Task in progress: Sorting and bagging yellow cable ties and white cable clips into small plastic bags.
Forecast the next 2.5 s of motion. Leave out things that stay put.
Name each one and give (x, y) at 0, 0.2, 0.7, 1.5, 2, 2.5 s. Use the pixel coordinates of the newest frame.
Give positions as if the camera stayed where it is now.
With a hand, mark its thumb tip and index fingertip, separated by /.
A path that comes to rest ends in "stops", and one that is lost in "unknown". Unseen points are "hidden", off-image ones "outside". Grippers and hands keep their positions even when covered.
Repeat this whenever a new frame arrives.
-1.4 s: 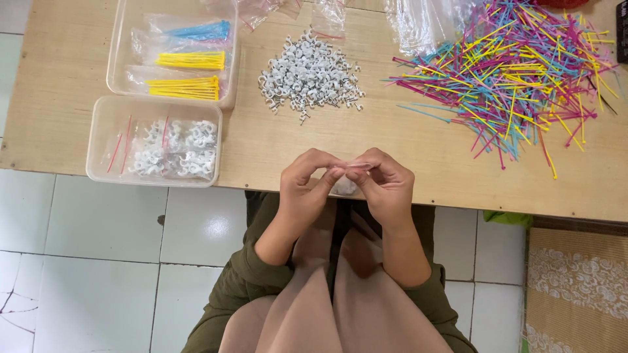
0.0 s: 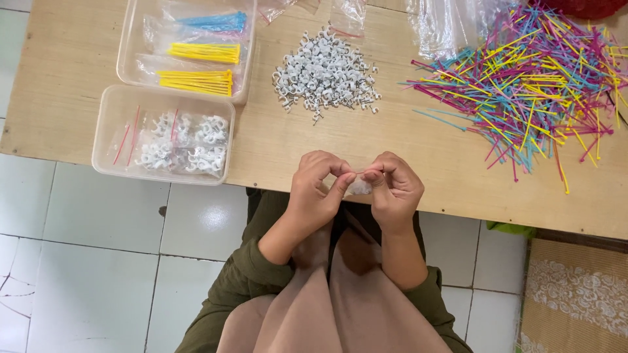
small zip bag of white cable clips: (359, 183) (357, 179) (361, 156) (340, 148) (343, 143) (338, 147)
left hand: (353, 172)/(350, 175) (351, 167)/(348, 169) (354, 173)/(349, 156) (340, 149)/(341, 147) (342, 155)/(337, 151) (331, 157)/(327, 145)
right hand: (366, 168)/(365, 175) (363, 164)/(362, 164) (351, 174)/(372, 161) (346, 161)/(348, 155) (345, 153)/(347, 145) (328, 159)/(336, 143)

